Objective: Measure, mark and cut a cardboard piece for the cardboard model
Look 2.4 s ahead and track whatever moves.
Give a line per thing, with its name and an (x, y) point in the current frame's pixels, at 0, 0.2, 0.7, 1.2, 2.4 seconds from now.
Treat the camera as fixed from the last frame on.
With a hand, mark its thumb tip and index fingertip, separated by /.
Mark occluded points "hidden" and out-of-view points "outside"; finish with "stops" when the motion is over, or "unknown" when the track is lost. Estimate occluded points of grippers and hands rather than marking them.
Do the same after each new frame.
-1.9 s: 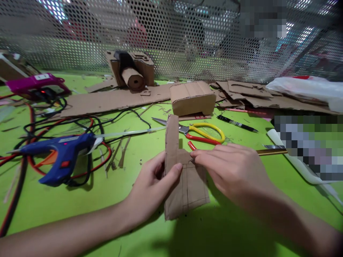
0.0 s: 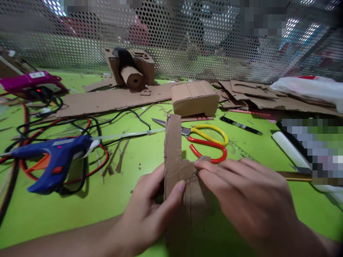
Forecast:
notched brown cardboard piece: (183, 189) (183, 191) (184, 190) (181, 187) (182, 181)
slim gold craft knife: (294, 176) (303, 189) (304, 183) (296, 176) (307, 186)
left hand: (187, 180)/(191, 177) (187, 182)/(191, 177) (186, 186)/(195, 174) (185, 178)/(190, 172) (187, 197)/(193, 171)
right hand: (211, 174)/(196, 176) (212, 176)/(195, 175) (215, 178)/(197, 176) (216, 168)/(203, 182) (219, 172)/(202, 172)

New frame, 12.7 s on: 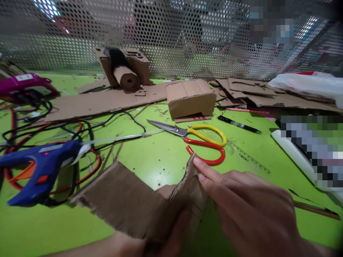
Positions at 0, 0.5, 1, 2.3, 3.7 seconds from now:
notched brown cardboard piece: (158, 211) (158, 204) (161, 194) (173, 196) (191, 187)
slim gold craft knife: (314, 208) (307, 201) (316, 206) (281, 180) hidden
right hand: (219, 184)/(200, 188) (215, 175)/(203, 193) (215, 179)/(206, 195) (214, 172)/(202, 181) (228, 147)/(237, 147)

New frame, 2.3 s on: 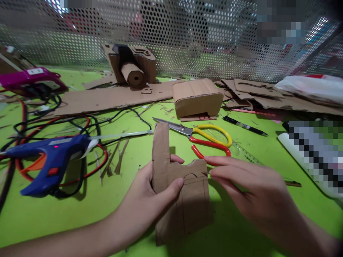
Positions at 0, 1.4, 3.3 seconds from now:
notched brown cardboard piece: (180, 194) (196, 186) (182, 190)
clear plastic ruler: (249, 155) (250, 162) (203, 166)
left hand: (186, 175)/(177, 163) (184, 216)/(203, 194) (169, 243)/(189, 231)
right hand: (220, 173)/(209, 181) (233, 148)/(242, 149) (216, 169)/(210, 157)

